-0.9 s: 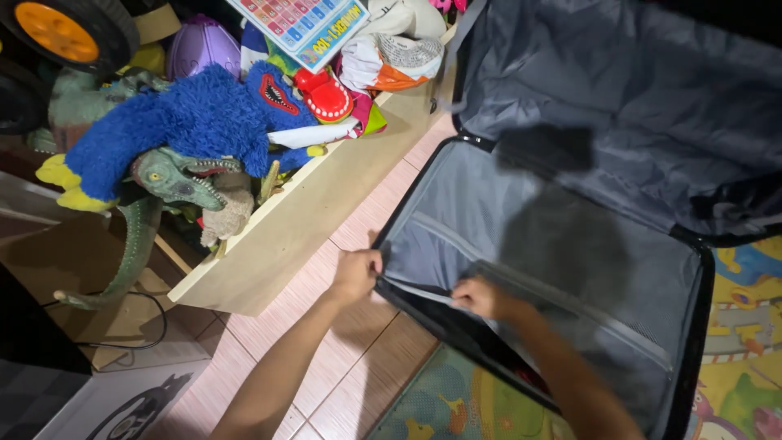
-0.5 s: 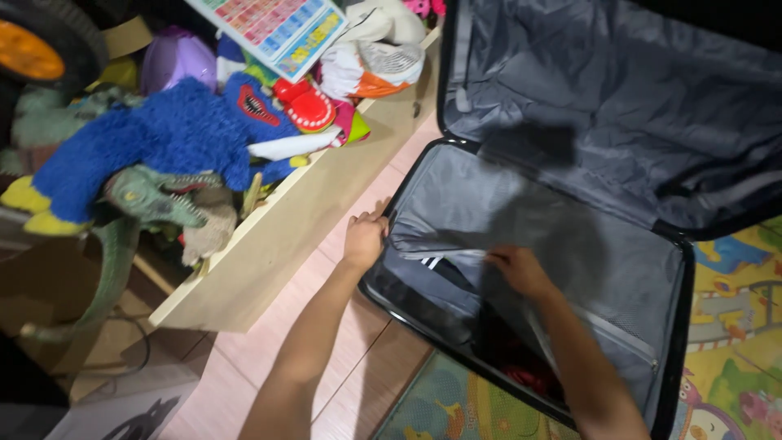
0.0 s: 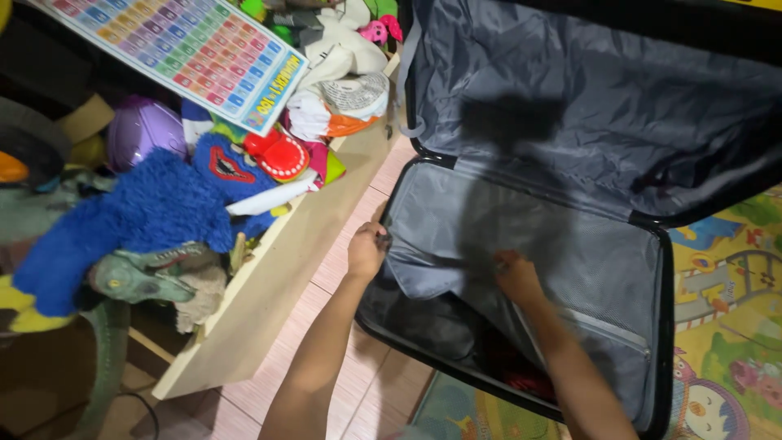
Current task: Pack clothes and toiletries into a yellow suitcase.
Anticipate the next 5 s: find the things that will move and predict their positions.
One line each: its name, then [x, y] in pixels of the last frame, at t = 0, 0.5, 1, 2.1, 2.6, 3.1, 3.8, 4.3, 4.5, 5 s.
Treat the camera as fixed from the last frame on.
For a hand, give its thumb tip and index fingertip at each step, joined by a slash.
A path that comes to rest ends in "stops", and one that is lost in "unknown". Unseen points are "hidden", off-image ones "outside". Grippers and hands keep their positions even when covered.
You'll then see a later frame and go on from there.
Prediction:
gray mesh suitcase divider flap: [525, 263] [529, 277] [540, 248] [540, 235] [558, 231] [580, 237] [545, 213] [529, 239] [556, 240] [580, 237]
left hand: [386, 241]/[382, 233] [393, 262]/[389, 263] [421, 248]/[402, 245] [433, 249]/[426, 250] [458, 266]/[444, 268] [454, 183]/[467, 180] [622, 293]/[604, 281] [601, 282]/[589, 280] [592, 269]/[593, 267] [625, 274]/[605, 265]
right hand: [497, 268]/[494, 252] [437, 244]/[438, 235] [401, 238]/[402, 225] [401, 230]/[403, 224] [440, 192]/[445, 189] [540, 253]/[553, 221] [655, 258]/[653, 252] [668, 289]/[670, 277] [659, 287]/[656, 275] [625, 278]/[622, 273]

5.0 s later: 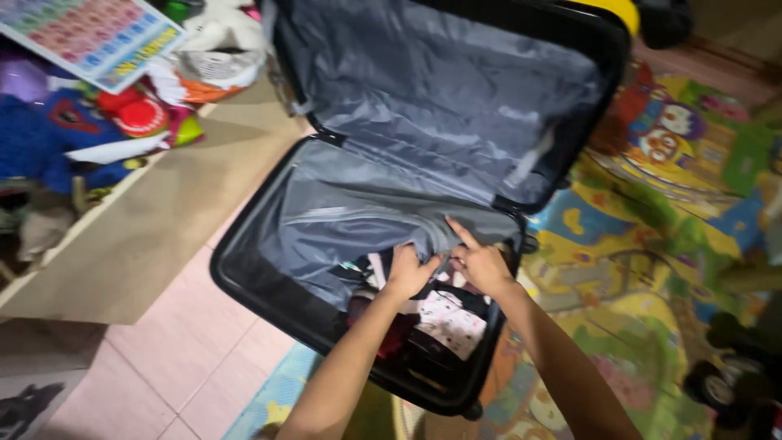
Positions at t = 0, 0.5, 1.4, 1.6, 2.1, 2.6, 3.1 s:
gray mesh suitcase divider flap: [385, 214] [411, 167] [380, 135] stops
teal-topped stack of folded clothes: [339, 229] [339, 229] [352, 217] [355, 214] [362, 212] stops
left hand: [440, 256]/[431, 248] [381, 222]/[371, 189] [336, 222]/[313, 197] [324, 232]/[295, 225] [322, 239]/[301, 229] [328, 225]/[316, 218] [330, 220]/[319, 217]
right hand: [457, 264]/[456, 259] [500, 171]/[506, 163] [371, 231]/[374, 217] [338, 262]/[342, 222] [352, 250]/[364, 217] [369, 235]/[368, 222] [373, 243]/[369, 219]

